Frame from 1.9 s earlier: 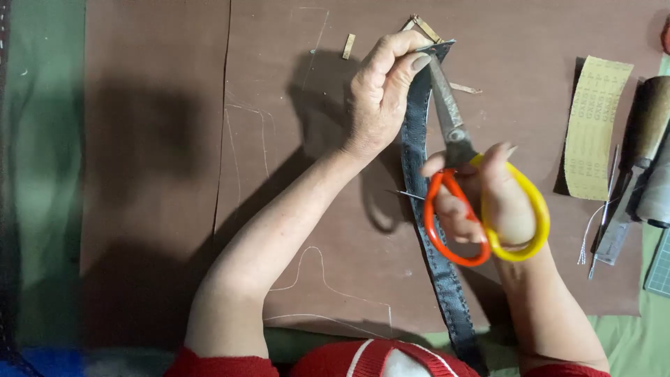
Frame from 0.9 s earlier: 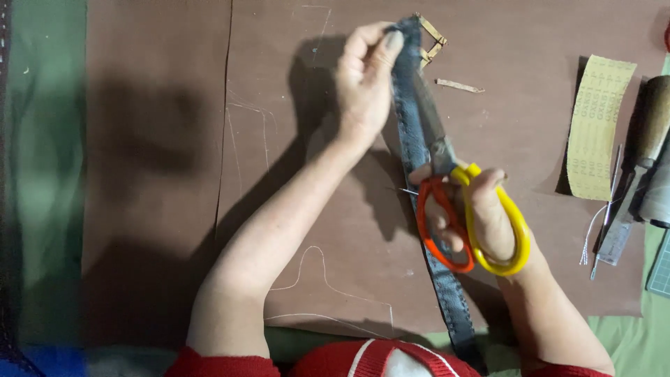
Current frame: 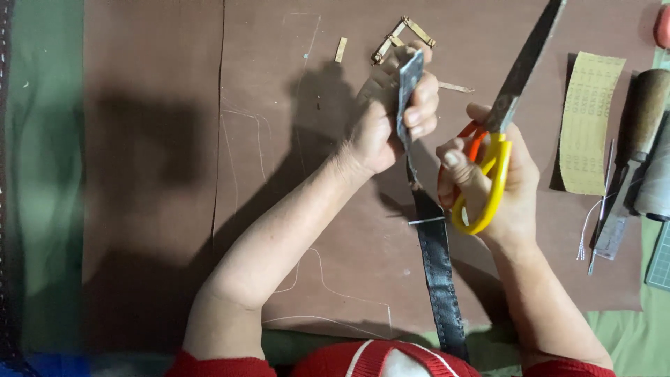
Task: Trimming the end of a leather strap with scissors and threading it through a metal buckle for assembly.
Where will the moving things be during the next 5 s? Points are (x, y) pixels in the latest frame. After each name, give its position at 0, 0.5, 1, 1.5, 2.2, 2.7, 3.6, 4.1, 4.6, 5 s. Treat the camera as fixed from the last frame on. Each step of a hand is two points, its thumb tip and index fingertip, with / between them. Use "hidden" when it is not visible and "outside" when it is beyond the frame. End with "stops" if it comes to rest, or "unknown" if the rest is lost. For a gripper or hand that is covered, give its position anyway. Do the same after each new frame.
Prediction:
scissors with red and yellow handles: (499, 120) (472, 131) (511, 123) (465, 191) (474, 177) (487, 175) (468, 167) (461, 164) (491, 148) (467, 157)
black stitched leather strap: (424, 204) (430, 226) (449, 198) (417, 186) (417, 187) (405, 196) stops
left hand: (409, 61)/(426, 59) (451, 101)/(461, 92) (462, 82)/(474, 56) (430, 58)/(431, 27) (440, 68)/(446, 34) (434, 65)/(455, 31) (428, 63)/(451, 41) (427, 62)/(446, 40) (425, 62)/(441, 32) (421, 69)/(438, 38)
right hand: (446, 155)/(470, 114) (426, 181)/(446, 158) (457, 150)/(495, 110) (506, 203)/(424, 214) (516, 182)/(433, 201) (540, 180)/(446, 197) (515, 173)/(428, 183) (498, 172)/(425, 185) (551, 142)/(460, 172) (518, 158)/(431, 179)

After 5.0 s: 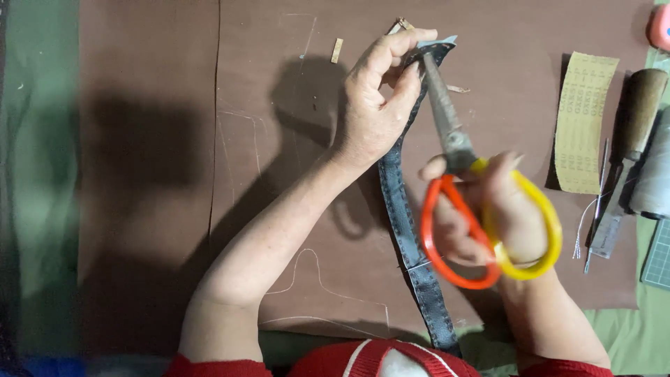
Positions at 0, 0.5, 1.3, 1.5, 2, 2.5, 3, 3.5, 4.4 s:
scissors with red and yellow handles: (460, 155) (458, 164) (463, 152) (467, 153) (480, 147) (422, 159) (465, 165) (513, 94) (513, 23)
black stitched leather strap: (396, 197) (393, 182) (393, 187) (394, 189) (394, 191) (392, 197) (390, 178) (393, 185) (376, 194)
thin tan strip: (457, 89) (457, 89) (457, 89) (457, 89) (457, 89) (457, 89) (457, 89) (457, 89) (444, 74)
left hand: (414, 69)/(430, 37) (397, 40)/(391, 13) (424, 58)/(425, 29) (422, 57)/(429, 32) (420, 63)/(431, 40) (410, 65)/(419, 44) (372, 33)/(362, 12) (392, 43)/(386, 18) (414, 66)/(418, 23)
right hand: (510, 155)/(425, 177) (503, 178)/(425, 185) (517, 164)/(429, 178) (522, 162)/(430, 179) (514, 160)/(426, 174) (488, 159)/(414, 172) (461, 184)/(459, 156) (513, 122)/(526, 91) (452, 69)/(456, 65)

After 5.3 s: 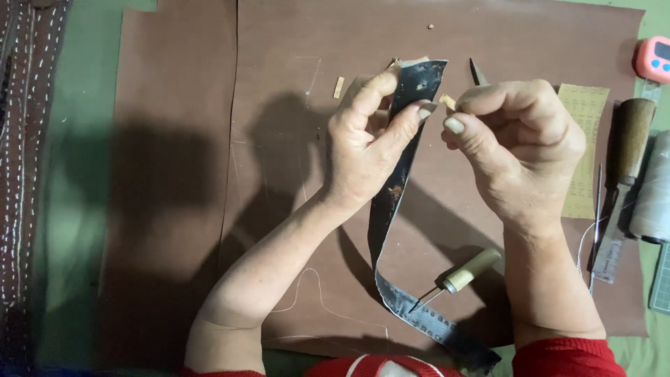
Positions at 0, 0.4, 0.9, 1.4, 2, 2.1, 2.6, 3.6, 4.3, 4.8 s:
black stitched leather strap: (381, 225) (375, 221) (370, 222) (368, 224) (364, 225) (367, 225) (371, 220) (366, 220) stops
left hand: (425, 108)/(413, 73) (424, 104)/(418, 84) (428, 110)/(421, 89) (433, 115)/(420, 98) (444, 133)/(440, 129) (443, 130)/(438, 116) (424, 111)/(398, 51) (412, 96)/(412, 71) (411, 99)/(407, 79) (411, 101)/(410, 86)
right hand: (447, 121)/(474, 111) (505, 84)/(495, 85) (494, 80)/(496, 77) (479, 88)/(487, 90) (490, 76)/(492, 82) (495, 75)/(498, 76) (488, 86)/(502, 76) (443, 95)/(446, 98) (437, 98)/(440, 97) (423, 110)/(439, 108)

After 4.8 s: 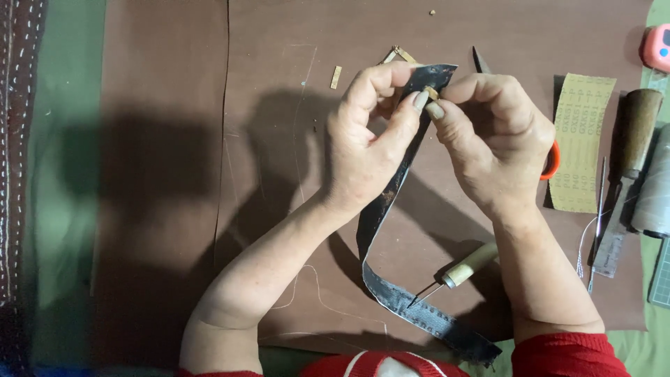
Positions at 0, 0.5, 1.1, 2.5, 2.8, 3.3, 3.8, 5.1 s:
black stitched leather strap: (370, 225) (368, 227) (366, 232) (372, 240) (372, 241) (379, 240) (373, 240) (372, 240)
thin tan strip: (432, 93) (444, 89) (442, 99) (447, 114) (440, 108) (449, 101) (443, 101) (475, 105)
left hand: (420, 97)/(419, 80) (421, 100)/(426, 65) (422, 106)/(433, 78) (421, 103)/(425, 79) (422, 104)/(427, 81) (424, 102)/(436, 84) (419, 103)/(430, 78) (412, 104)/(423, 66)
right hand: (432, 105)/(450, 104) (450, 89)/(458, 86) (462, 93)/(455, 96) (442, 138)/(476, 90) (435, 118)/(454, 111) (449, 101)/(469, 107) (444, 106)/(461, 99) (440, 103)/(458, 84)

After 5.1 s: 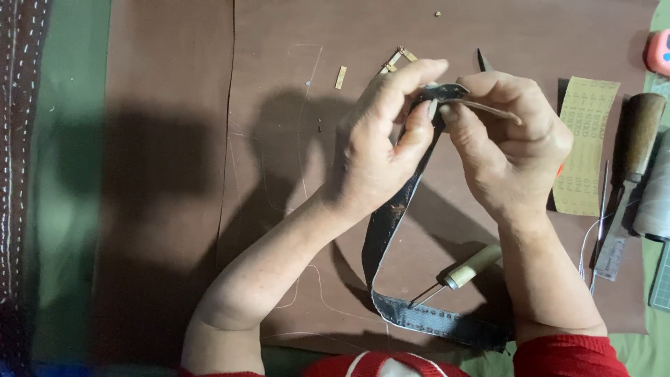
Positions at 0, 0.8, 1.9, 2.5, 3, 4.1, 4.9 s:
scissors with red and yellow handles: (485, 63) (485, 63) (485, 63) (506, 114) (508, 114) (501, 105) (501, 105)
black stitched leather strap: (378, 241) (369, 240) (380, 234) (391, 214) (393, 221) (392, 233) (392, 233)
thin tan strip: (484, 108) (448, 121) (411, 103) (395, 63) (411, 76) (422, 80) (417, 86)
wooden-handled awl: (460, 276) (460, 276) (460, 276) (460, 276) (460, 276) (422, 128) (425, 132)
left hand: (421, 106)/(433, 68) (416, 112)/(432, 105) (425, 112)/(434, 96) (374, 83)/(372, 58) (391, 88)/(388, 68) (391, 92)/(394, 68) (397, 96)/(400, 70)
right hand: (448, 106)/(467, 86) (445, 106)/(455, 100) (459, 114)/(476, 102) (513, 142)/(515, 114) (512, 152)/(530, 107) (421, 114)/(422, 142) (416, 111)/(408, 85)

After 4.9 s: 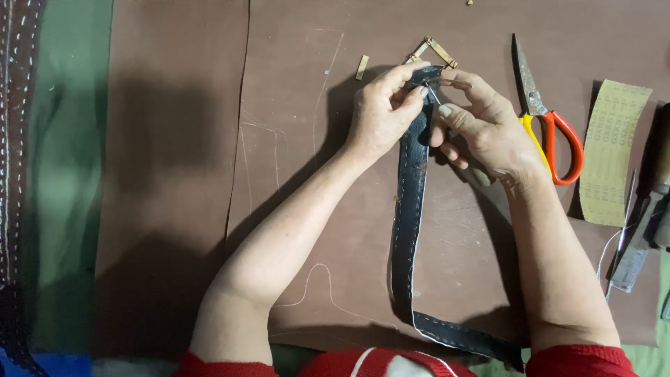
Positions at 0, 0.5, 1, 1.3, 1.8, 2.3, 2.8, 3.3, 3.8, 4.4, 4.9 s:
thin tan strip: (444, 81) (442, 82) (446, 84) (448, 90) (447, 95) (439, 94) (440, 100) (433, 83) (420, 81) (424, 99) (424, 112)
wooden-handled awl: (456, 134) (457, 136) (454, 135) (452, 135) (448, 141) (445, 139) (436, 126) (432, 135) (456, 146) (455, 147) (450, 152)
left hand: (421, 91)/(426, 62) (419, 92)/(428, 64) (420, 92)/(429, 64) (418, 90)/(426, 63) (415, 92)/(428, 69) (410, 90)/(423, 67) (412, 91)/(427, 68) (410, 84)/(417, 66) (422, 77)/(429, 60) (426, 83)/(435, 66) (412, 96)/(431, 80)
right hand: (442, 108)/(435, 80) (442, 109)/(435, 80) (439, 108)/(436, 78) (436, 106)/(429, 75) (432, 107)/(429, 74) (432, 103)/(429, 77) (441, 114)/(440, 77) (427, 124)/(428, 87) (443, 113)/(439, 75) (442, 113)/(440, 83) (437, 115)/(435, 93)

